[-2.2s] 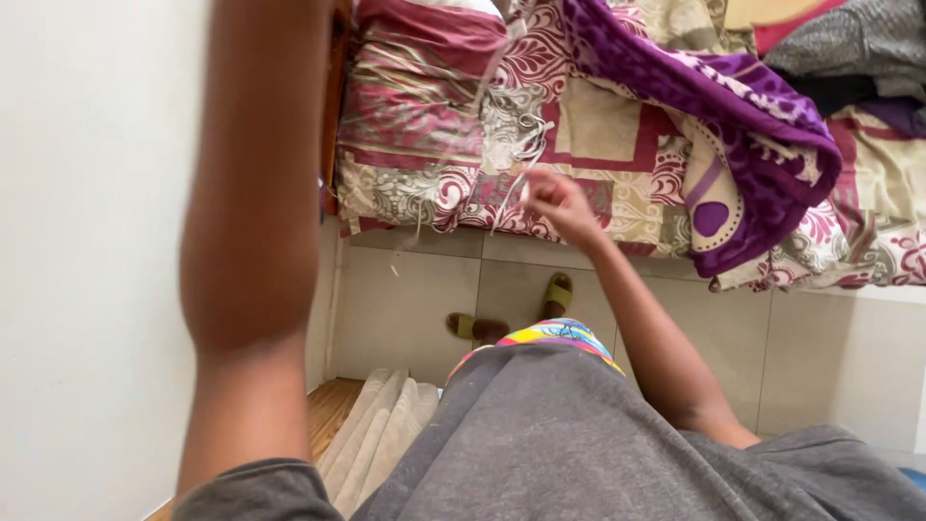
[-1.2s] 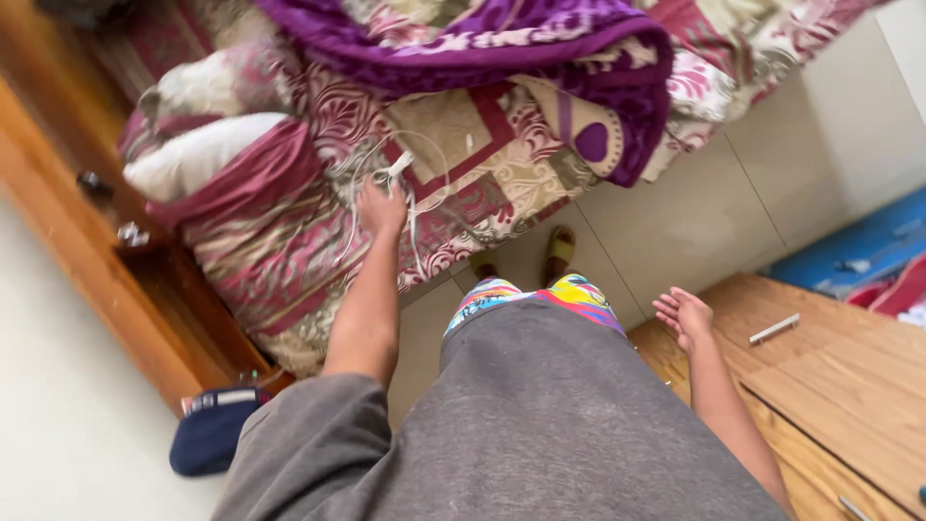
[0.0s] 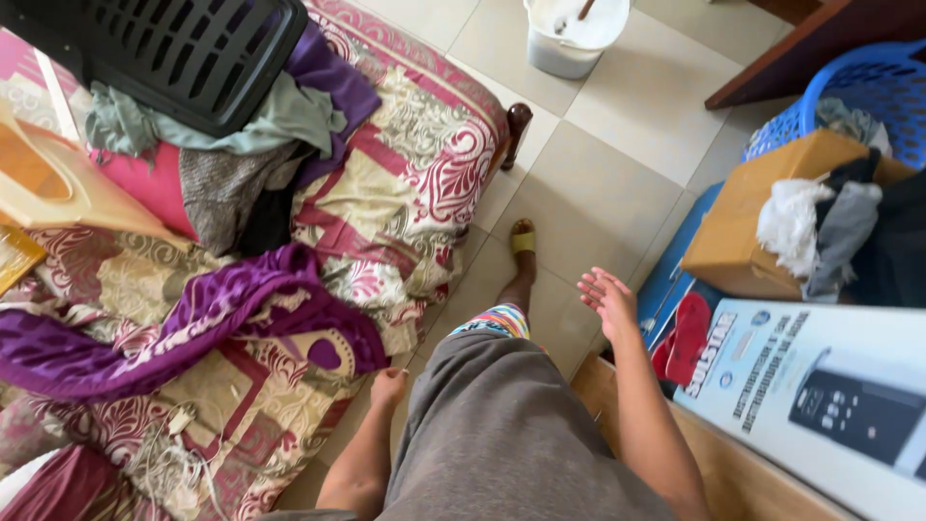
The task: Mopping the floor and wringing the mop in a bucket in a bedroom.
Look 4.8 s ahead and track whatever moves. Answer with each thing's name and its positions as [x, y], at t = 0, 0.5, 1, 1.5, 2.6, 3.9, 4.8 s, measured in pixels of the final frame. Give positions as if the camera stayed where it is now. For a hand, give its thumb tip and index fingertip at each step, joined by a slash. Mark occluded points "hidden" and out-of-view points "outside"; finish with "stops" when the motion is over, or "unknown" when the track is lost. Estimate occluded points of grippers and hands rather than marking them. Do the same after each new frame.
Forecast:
blue laundry basket with clothes: [846, 109] [846, 109] [846, 109] [846, 109] [846, 109] [924, 18] outside
left hand: [406, 367]/[395, 367] [510, 150]/[502, 153] [561, 57]/[554, 64] [598, 28]/[589, 39] [830, 17]/[818, 11] outside outside
right hand: [601, 273]/[595, 269] [688, 117]/[678, 117] outside outside [815, 123]/[798, 132] outside outside

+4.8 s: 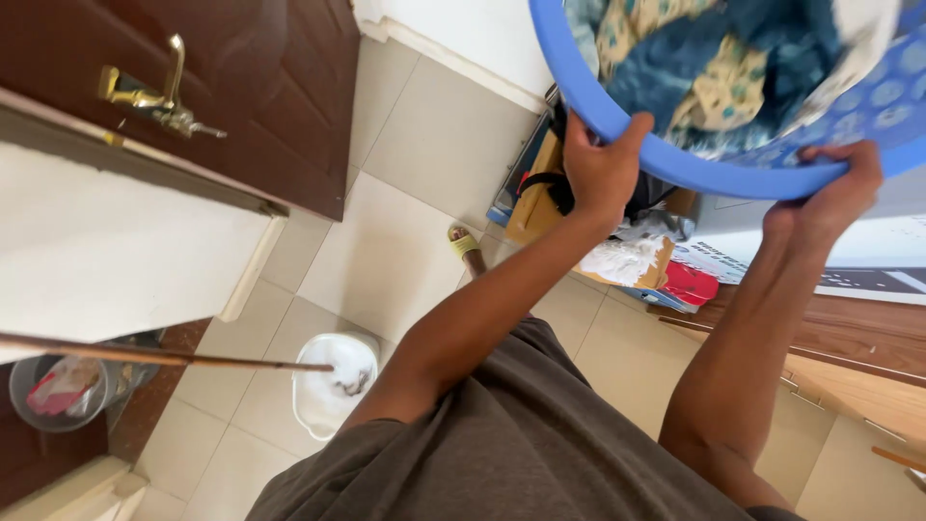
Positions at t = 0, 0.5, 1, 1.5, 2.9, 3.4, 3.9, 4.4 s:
blue laundry basket with clothes: [731, 72] [715, 87] [659, 97] stops
dark wooden door with brass handle: [195, 90] [195, 90] [247, 131] [263, 122] hidden hidden hidden [318, 111]
mop with wooden handle: [166, 357] [166, 357] [166, 357] [166, 357] [107, 331] outside outside outside
left hand: [648, 114]/[615, 98] [601, 154]/[582, 121] [162, 142]/[71, 123] [233, 170]/[166, 149] [337, 417]/[339, 420] outside outside outside
right hand: [845, 150]/[839, 160] [812, 217]/[771, 196] [524, 203]/[513, 203] [405, 195]/[398, 199] [47, 361]/[58, 349] outside outside outside

